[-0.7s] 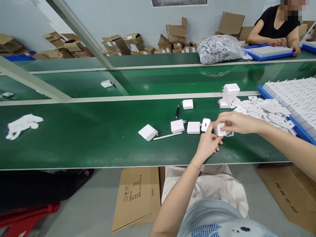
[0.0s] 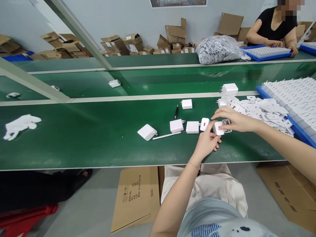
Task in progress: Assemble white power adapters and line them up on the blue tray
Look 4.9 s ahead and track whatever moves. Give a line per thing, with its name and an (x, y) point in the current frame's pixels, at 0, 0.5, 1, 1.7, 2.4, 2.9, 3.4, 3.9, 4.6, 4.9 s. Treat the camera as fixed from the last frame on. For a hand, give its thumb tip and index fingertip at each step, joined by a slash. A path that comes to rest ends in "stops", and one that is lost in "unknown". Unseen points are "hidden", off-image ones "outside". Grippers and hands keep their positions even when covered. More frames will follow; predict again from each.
white power adapter: (176, 126) (176, 126) (176, 126) (176, 126) (176, 126) (176, 126) (176, 126) (180, 125) (184, 127) (187, 127)
white power adapter: (219, 128) (218, 128) (217, 128) (220, 128) (228, 92) (228, 89) stops
left hand: (221, 136)/(217, 121) (222, 131)/(214, 120) (219, 128)/(216, 120) (222, 136)/(214, 120) (221, 135)/(216, 121) unknown
right hand: (217, 129)/(211, 122) (219, 125)/(213, 123) (221, 124)/(214, 123) (222, 132)/(219, 128) (234, 91)/(225, 93) outside (205, 102)/(202, 97) (206, 131)/(203, 122) (200, 131)/(195, 126) (198, 129)/(193, 121)

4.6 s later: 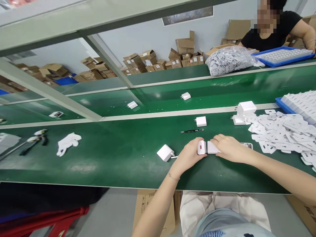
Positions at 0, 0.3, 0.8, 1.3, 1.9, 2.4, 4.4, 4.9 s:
white power adapter: (201, 147) (204, 147) (203, 146) (211, 147) (213, 144) (204, 140) outside outside
white power adapter: (212, 147) (214, 146) (215, 146) (218, 146) (221, 144) (212, 142) outside outside
left hand: (204, 153)/(205, 143) (210, 155)/(210, 140) (207, 154)/(206, 141) (218, 156)/(216, 141) (223, 155)/(207, 135) (216, 145)/(207, 135) unknown
right hand: (218, 152)/(212, 146) (216, 150)/(210, 142) (216, 150)/(212, 144) (228, 153)/(223, 144) (225, 151)/(215, 137) (222, 145)/(213, 131) outside outside

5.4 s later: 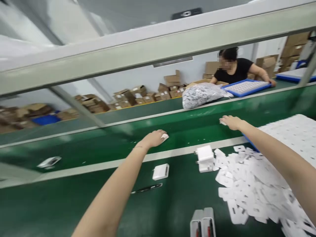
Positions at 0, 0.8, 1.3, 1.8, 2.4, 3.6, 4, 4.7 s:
white power adapter: (164, 137) (160, 149) hidden hidden hidden (168, 163) stops
white power adapter: (224, 121) (175, 186) (187, 177) stops
left hand: (168, 138)/(167, 134) (158, 148)/(170, 145) unknown
right hand: (228, 127)/(219, 122) (172, 193)/(165, 172) outside/(277, 221) outside unknown

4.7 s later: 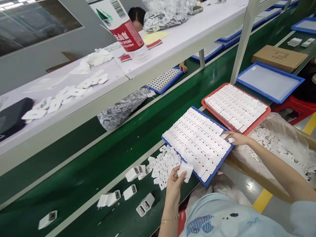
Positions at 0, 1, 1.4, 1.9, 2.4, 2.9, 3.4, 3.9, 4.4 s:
white power adapter: (185, 172) (230, 136) (229, 133) (226, 136) stops
white power adapter: (231, 140) (255, 162) (242, 144) (237, 141) (238, 139) (235, 140) (232, 137) stops
left hand: (186, 169)/(182, 167) (233, 137)/(229, 135) (231, 138)/(232, 135) (195, 165)/(197, 166) (179, 178)/(181, 178) (181, 180)/(183, 180) (181, 180)/(184, 180) (180, 181)/(182, 181) (183, 180)/(184, 179)
right hand: (232, 144)/(225, 142) (254, 158)/(255, 156) (240, 146)/(243, 142) (236, 139)/(239, 136) (235, 141)/(240, 139) (232, 138)/(235, 137) (227, 141)/(231, 136) (230, 140)/(233, 136) (232, 135)/(233, 132)

